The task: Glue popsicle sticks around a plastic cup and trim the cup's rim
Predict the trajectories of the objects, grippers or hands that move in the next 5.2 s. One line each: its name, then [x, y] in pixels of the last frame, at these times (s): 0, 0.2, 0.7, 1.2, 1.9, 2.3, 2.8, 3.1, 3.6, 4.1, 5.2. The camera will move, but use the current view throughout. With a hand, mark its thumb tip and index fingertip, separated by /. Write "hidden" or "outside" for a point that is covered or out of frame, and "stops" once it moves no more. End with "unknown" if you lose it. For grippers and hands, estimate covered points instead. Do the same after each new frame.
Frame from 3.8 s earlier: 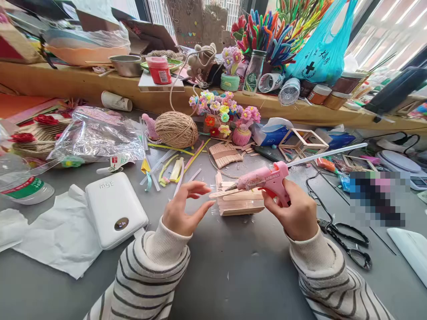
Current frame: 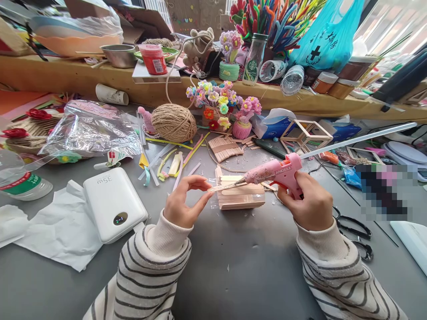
pink hot glue gun: [280, 172] [282, 171] [285, 171] [290, 170] [290, 170] [293, 170] [292, 171] [293, 170] [293, 170] [299, 167] [290, 169]
left hand: [212, 193]/[205, 180] [212, 193]/[205, 180] [211, 194]/[204, 181] [209, 193]/[203, 180] [209, 192]/[203, 180] [209, 193]/[202, 181] [207, 192]/[199, 179] [207, 192]/[200, 180] [207, 192]/[200, 179] [206, 192]/[198, 179] [205, 192]/[196, 182]
right hand: [283, 183]/[286, 185] [286, 183]/[287, 184] [288, 183]/[290, 178] [295, 182]/[293, 176] [298, 182]/[293, 175] [300, 182]/[296, 180] [299, 182]/[295, 178] [300, 182]/[295, 177] [298, 182]/[296, 172] [289, 179]/[298, 177] [294, 181]/[291, 173]

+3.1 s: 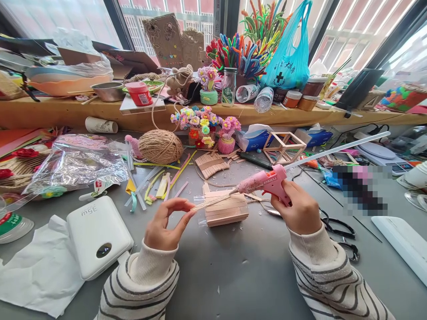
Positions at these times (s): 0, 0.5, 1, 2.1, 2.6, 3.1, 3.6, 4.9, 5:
pink hot glue gun: [268, 181] [268, 182] [271, 179] [265, 182] [265, 182] [266, 182] [267, 182] [257, 171] [258, 172]
wooden popsicle stick: [211, 203] [209, 203] [208, 203] [206, 203] [205, 203] [206, 203] [205, 203] [190, 197] [191, 196]
left hand: [193, 212]/[185, 201] [192, 212]/[184, 200] [191, 212]/[182, 200] [190, 212]/[180, 203] [191, 212]/[181, 203] [191, 212]/[180, 204] [189, 213]/[177, 208] [170, 206]/[160, 208] [170, 207]/[161, 207]
right hand: [278, 192]/[273, 188] [276, 192]/[273, 183] [267, 190]/[275, 188] [271, 192]/[268, 185] [272, 192]/[270, 185] [271, 192]/[269, 183] [274, 191]/[271, 184] [254, 177]/[263, 176] [254, 176]/[264, 177]

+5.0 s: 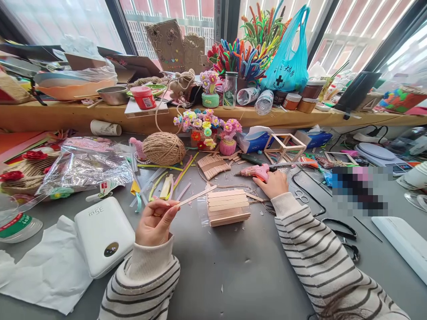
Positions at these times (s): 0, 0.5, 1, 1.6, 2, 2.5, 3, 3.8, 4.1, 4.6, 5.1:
wooden popsicle stick: [195, 196] [206, 208] [225, 220] [230, 220] [229, 218] [229, 218] [226, 220] [229, 223] [230, 223] [229, 220] [216, 219]
left hand: [176, 207]/[166, 207] [186, 218]/[170, 216] [196, 235]/[189, 232] [199, 229]/[188, 226] [200, 228]/[190, 225] [202, 226]/[198, 215] [212, 229]/[206, 217] [215, 234]/[212, 222] [214, 235]/[211, 222] [214, 233]/[208, 219] [202, 239]/[204, 226]
right hand: [255, 177]/[265, 178] [258, 186]/[249, 190] [247, 226]/[243, 202] [247, 228]/[247, 214] [248, 219]/[248, 212] [248, 218]/[247, 214] [245, 219]/[244, 216] [244, 221]/[242, 218] [243, 221]/[241, 217] [242, 220]/[239, 209] [246, 207]/[243, 186]

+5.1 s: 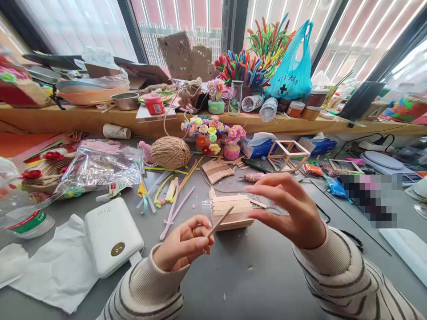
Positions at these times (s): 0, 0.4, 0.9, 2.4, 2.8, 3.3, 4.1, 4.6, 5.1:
wooden popsicle stick: [221, 221] [222, 222] [224, 230] [239, 224] [234, 217] [231, 217] [235, 217] stops
left hand: [208, 240]/[209, 228] [210, 240]/[211, 229] [213, 247]/[214, 236] [197, 234]/[200, 227] [213, 231]/[215, 210] [208, 228]/[215, 210] [207, 228]/[222, 218] [211, 227]/[220, 211] [210, 227]/[222, 214]
right hand: [251, 211]/[248, 190] [248, 233]/[230, 221] [259, 239]/[235, 228] [267, 217]/[261, 214] [259, 215]/[255, 210] [254, 216]/[251, 211] [256, 214]/[252, 210] stops

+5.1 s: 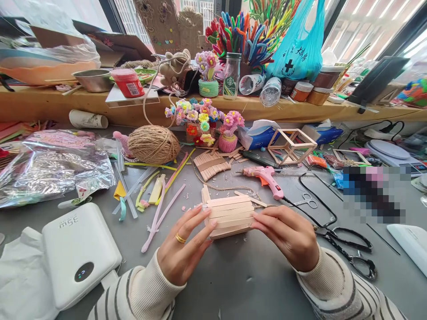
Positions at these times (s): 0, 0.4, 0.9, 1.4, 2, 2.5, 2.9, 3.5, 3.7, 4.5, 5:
left hand: [202, 237]/[216, 224] [203, 238]/[217, 225] [203, 239]/[216, 226] [203, 240]/[216, 226] [206, 242]/[216, 226] [207, 238]/[214, 226] [204, 237]/[214, 225] [209, 236]/[216, 221] [208, 234]/[218, 221] [208, 235]/[219, 221] [213, 235]/[221, 216]
right hand: [258, 222]/[253, 217] [258, 223]/[253, 218] [259, 224]/[252, 219] [258, 221]/[256, 217] [260, 225]/[256, 222] [260, 226]/[253, 223] [259, 226]/[253, 223] [259, 227]/[253, 220] [260, 225]/[253, 219] [253, 216]/[249, 201] [252, 213]/[250, 199]

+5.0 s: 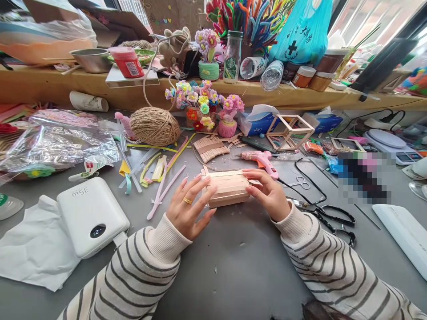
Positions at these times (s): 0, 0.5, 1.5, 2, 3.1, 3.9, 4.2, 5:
plastic cup covered with popsicle sticks: [228, 188] [227, 188] [227, 189] [227, 190] [218, 198] [219, 200] [219, 200] [222, 203]
left hand: [210, 207]/[217, 188] [209, 207]/[216, 190] [213, 207]/[201, 174] [209, 207]/[195, 171] [212, 198]/[213, 181] [218, 202]/[216, 184] [218, 202]/[215, 184] [221, 206]/[216, 185]
right hand: [247, 188]/[245, 176] [237, 206]/[235, 181] [236, 205]/[240, 171] [229, 211]/[253, 181] [221, 203]/[224, 179] [220, 201]/[224, 181] [221, 201]/[226, 178] [221, 179]/[228, 167]

